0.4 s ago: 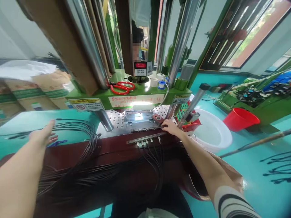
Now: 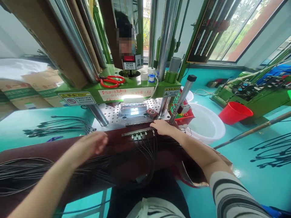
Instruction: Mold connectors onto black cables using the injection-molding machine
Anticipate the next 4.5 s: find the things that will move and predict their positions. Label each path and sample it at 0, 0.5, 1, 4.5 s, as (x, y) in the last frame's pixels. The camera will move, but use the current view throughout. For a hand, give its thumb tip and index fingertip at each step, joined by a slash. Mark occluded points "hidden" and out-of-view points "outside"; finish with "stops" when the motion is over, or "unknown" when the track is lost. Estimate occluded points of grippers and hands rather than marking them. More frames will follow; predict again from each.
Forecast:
metal connector holder bar: (138, 131) (143, 126) (148, 122) hidden
bunch of black cables: (147, 154) (148, 151) (149, 144) (141, 126)
left hand: (104, 136)/(105, 136) (141, 150)/(141, 147) (161, 137)/(158, 140) (130, 108)/(129, 108)
right hand: (160, 129)/(152, 127) (165, 132)/(159, 130) (167, 132)/(163, 130) (143, 106)/(143, 108)

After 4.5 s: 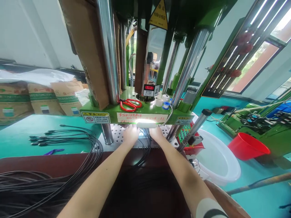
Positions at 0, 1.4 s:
left hand: (138, 128)/(136, 127) (142, 128)/(142, 128)

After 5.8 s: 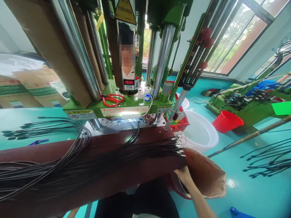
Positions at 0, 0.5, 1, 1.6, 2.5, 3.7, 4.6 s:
bunch of black cables: hidden hidden hidden hidden (151, 136) (154, 144) (149, 171)
right hand: (172, 166)/(173, 159) (173, 166)/(173, 161) (178, 165)/(177, 157) (186, 166)/(183, 155) (168, 155)/(167, 136) (185, 131)/(181, 133) (148, 157)/(139, 149)

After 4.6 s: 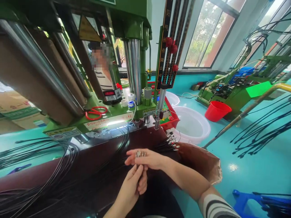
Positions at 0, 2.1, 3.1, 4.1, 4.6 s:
bunch of black cables: (138, 173) hidden (137, 177) (135, 178) (134, 177)
right hand: (135, 159)/(126, 153) (151, 154)/(146, 149) (151, 153)/(147, 148) (148, 157)/(144, 150) (151, 154)/(146, 150)

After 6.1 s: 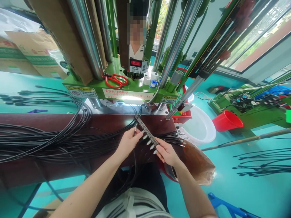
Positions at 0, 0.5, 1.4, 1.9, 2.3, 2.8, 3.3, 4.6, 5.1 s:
metal connector holder bar: (147, 132) (147, 133) (152, 136) (160, 135) (152, 131) (145, 126) stops
bunch of black cables: (136, 157) (137, 158) (138, 159) (143, 155) (148, 155) (143, 149) (146, 145) stops
left hand: (143, 132)/(140, 136) (141, 131)/(136, 143) (148, 142)/(146, 140) (149, 135)/(147, 136) (133, 136)/(134, 133) (125, 123)/(126, 122) (125, 114)/(125, 116) (125, 116)/(125, 117) (126, 117)/(126, 117)
right hand: (157, 146)/(152, 138) (159, 145)/(153, 138) (165, 152)/(158, 142) (170, 148)/(163, 140) (167, 136)/(160, 133) (152, 125)/(149, 123) (154, 117)/(151, 116) (153, 114)/(149, 115) unknown

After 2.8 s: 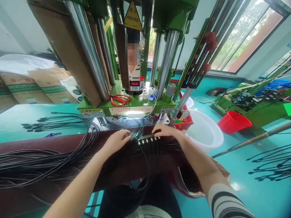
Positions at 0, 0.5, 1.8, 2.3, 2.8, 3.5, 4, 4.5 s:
bunch of black cables: (138, 131) (138, 131) (138, 131) (138, 131) (138, 131) (139, 126) (139, 124) (143, 127)
left hand: (130, 136)/(130, 135) (129, 128)/(129, 129) (129, 130)/(130, 130) (130, 130)/(130, 130) (129, 130)/(130, 130) (141, 117)/(142, 118) (140, 115)/(141, 114) (143, 114)/(146, 114)
right hand: (156, 135)/(152, 133) (156, 127)/(153, 127) (155, 124)/(151, 125) unknown

